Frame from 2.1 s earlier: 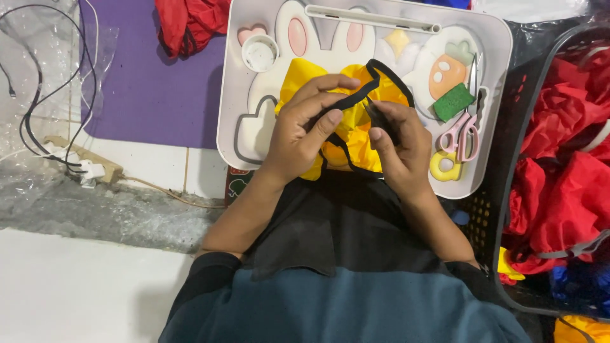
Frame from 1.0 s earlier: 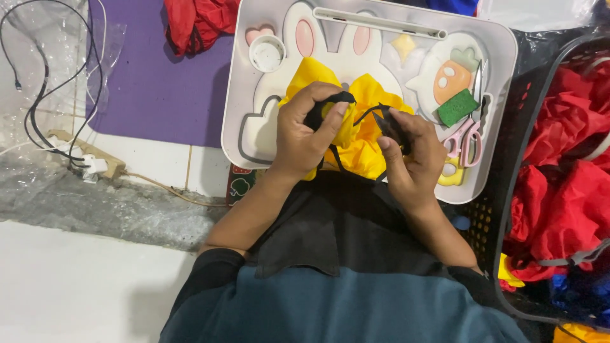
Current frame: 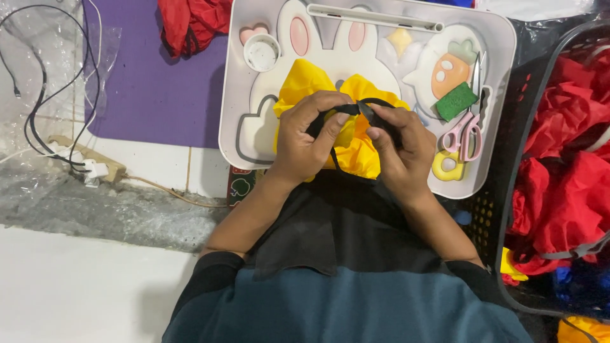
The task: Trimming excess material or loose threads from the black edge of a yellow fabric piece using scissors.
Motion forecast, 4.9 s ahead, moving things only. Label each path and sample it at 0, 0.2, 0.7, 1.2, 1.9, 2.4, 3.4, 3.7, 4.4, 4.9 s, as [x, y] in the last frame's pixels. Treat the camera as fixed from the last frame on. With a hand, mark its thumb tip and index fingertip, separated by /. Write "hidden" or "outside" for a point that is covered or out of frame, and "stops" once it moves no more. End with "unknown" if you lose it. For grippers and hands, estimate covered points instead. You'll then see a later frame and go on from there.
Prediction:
yellow fabric piece with black trim: [345, 122] [345, 122] [345, 122] [345, 120] [326, 107] [319, 105] [313, 104] [309, 99] stops
left hand: [342, 111]/[351, 106] [343, 112]/[350, 106] [349, 114]/[356, 109] [347, 113]/[349, 108] [347, 111]/[352, 113] [345, 105]/[348, 112] [334, 111]/[343, 128] [344, 116]/[346, 134] [345, 118]/[341, 135] [343, 119]/[339, 138]
right hand: [375, 124]/[376, 103] [383, 127]/[383, 104] [375, 126]/[376, 106] [381, 130]/[384, 108] [370, 138]/[379, 119] [374, 135]/[381, 119] [373, 137]/[374, 116] [376, 139]/[373, 120] [376, 141]/[372, 123] [384, 135]/[385, 117]

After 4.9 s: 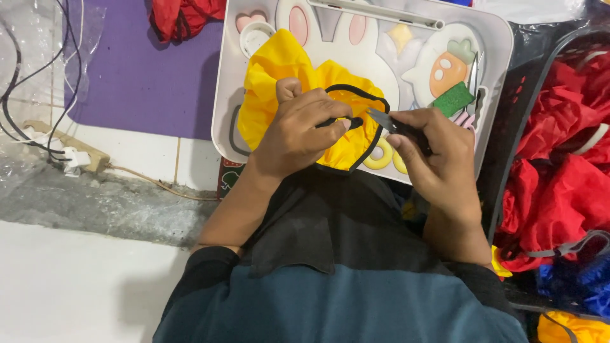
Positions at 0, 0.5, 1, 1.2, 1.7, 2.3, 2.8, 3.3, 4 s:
yellow fabric piece with black trim: [316, 95] [318, 96] [327, 106] [336, 121] [343, 125] [342, 128] [341, 128] [347, 126] [345, 123]
black thread snips: [397, 129] [388, 135] [392, 120] [387, 123] [384, 127] [386, 127] [393, 126] [401, 121] [387, 127]
left hand: [351, 116]/[346, 136] [347, 113]/[346, 133] [348, 106]/[342, 117] [351, 108]/[341, 112] [353, 112]/[342, 110] [354, 113]/[344, 109] [358, 113]/[347, 107] [361, 114]/[358, 101] [368, 118]/[370, 110]
right hand: [390, 135]/[393, 116] [379, 140]/[379, 123] [390, 125]/[391, 106] [385, 127]/[388, 107] [380, 133]/[385, 109] [384, 134]/[387, 110] [393, 136]/[396, 111] [398, 133]/[403, 107] [383, 134]/[385, 106]

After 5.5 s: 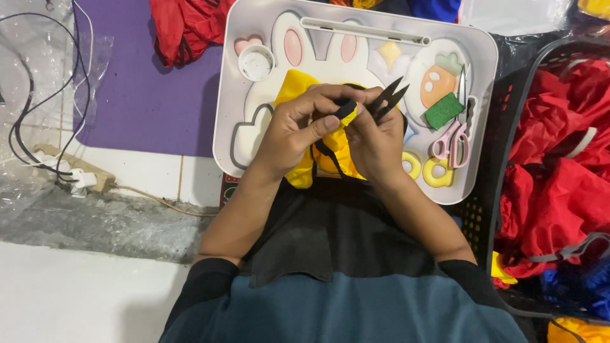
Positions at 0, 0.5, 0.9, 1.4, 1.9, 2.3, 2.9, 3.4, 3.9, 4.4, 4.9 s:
black thread snips: [383, 102] [383, 115] [370, 130] [371, 134] [372, 133] [388, 133] [369, 134] [369, 134] [369, 136] [370, 138] [388, 133]
left hand: [342, 116]/[350, 118] [343, 118]/[344, 117] [351, 123]/[350, 122] [352, 125]/[349, 124] [355, 129]/[352, 128] [342, 120]/[345, 116] [351, 127]/[351, 123] [348, 127]/[352, 125] [349, 127]/[351, 127] [347, 127]/[351, 129] [341, 121]/[347, 119]
right hand: [358, 108]/[352, 102] [381, 130]/[377, 103] [370, 139]/[377, 119] [367, 141]/[376, 121] [369, 140]/[377, 122] [390, 141]/[395, 116] [362, 140]/[373, 118] [364, 140]/[373, 120] [363, 142]/[373, 121] [369, 147]/[375, 124] [389, 142]/[396, 118]

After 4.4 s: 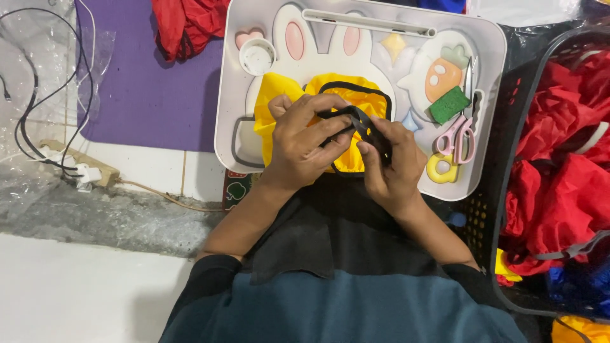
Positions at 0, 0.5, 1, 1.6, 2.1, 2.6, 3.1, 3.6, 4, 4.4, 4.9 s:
yellow fabric piece with black trim: [326, 124] [335, 124] [341, 123] [341, 118] [344, 124] [344, 129] [343, 125] [343, 121] [349, 95] [346, 97] [344, 104]
black thread snips: [373, 133] [391, 129] [393, 123] [382, 130] [375, 126] [379, 130] [380, 135] [384, 135] [395, 142] [383, 130] [417, 124]
left hand: [349, 123]/[353, 125] [342, 116]/[348, 115] [336, 120]/[344, 122] [339, 119]/[336, 106] [329, 111]/[322, 98] [340, 122]/[322, 106] [345, 130]/[326, 111] [343, 123]/[345, 115] [344, 119]/[337, 99] [340, 123]/[329, 103] [348, 122]/[356, 107]
right hand: [371, 142]/[378, 119] [392, 138]/[400, 113] [392, 133]/[397, 110] [379, 148]/[381, 124] [379, 137]/[382, 114] [377, 137]/[380, 116] [375, 138]/[376, 121] [360, 128]/[367, 122] [375, 97]/[382, 109] [369, 96]/[371, 110] [390, 122]/[381, 114]

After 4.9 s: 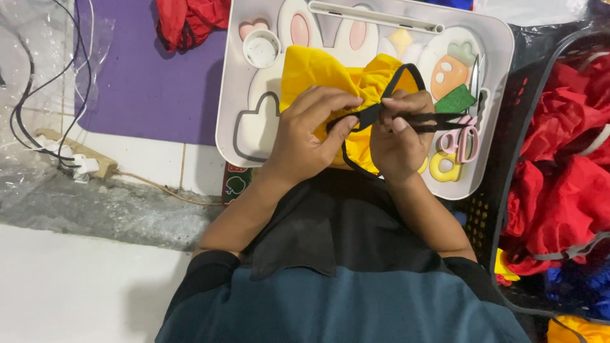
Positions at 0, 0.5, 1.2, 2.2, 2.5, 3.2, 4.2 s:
yellow fabric piece with black trim: [351, 99] [354, 104] [358, 119] stops
black thread snips: [425, 121] [425, 122] [398, 105] [379, 136] [378, 137] [397, 132] [387, 139]
left hand: [356, 118]/[364, 102] [354, 118]/[362, 119] [356, 128]/[364, 135] [346, 120]/[352, 124] stops
right hand: [398, 118]/[388, 111] [383, 114]/[383, 119] [365, 105]/[368, 119] [379, 144]/[386, 117] [373, 144]/[380, 124] [394, 139]/[397, 119] [383, 143]/[390, 125]

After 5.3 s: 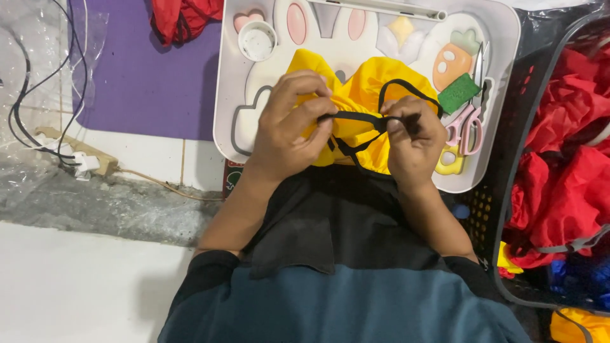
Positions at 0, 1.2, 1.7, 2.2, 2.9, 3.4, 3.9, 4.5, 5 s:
yellow fabric piece with black trim: [360, 107] [336, 122] [342, 122] [340, 118] [309, 49] [319, 68] [312, 67] [319, 66] [325, 64]
black thread snips: [410, 124] [385, 68] [370, 115] [400, 109] [392, 105] [364, 138] [379, 121] [371, 135] [387, 133]
left hand: [329, 108]/[337, 112] [315, 99]/[321, 102] [320, 107]/[320, 120] [327, 111]/[329, 115] [291, 87]/[294, 97] [300, 104]/[313, 99] [304, 99]/[296, 95] [321, 109]/[313, 98] [321, 104]/[333, 101]
right hand: [392, 119]/[389, 119] [362, 78]/[356, 74] [369, 122]/[372, 100] [380, 119]/[397, 93] [376, 84]/[384, 90] [366, 103]/[364, 111] [368, 106]/[374, 109] [349, 119]/[355, 112] [370, 111]/[368, 110]

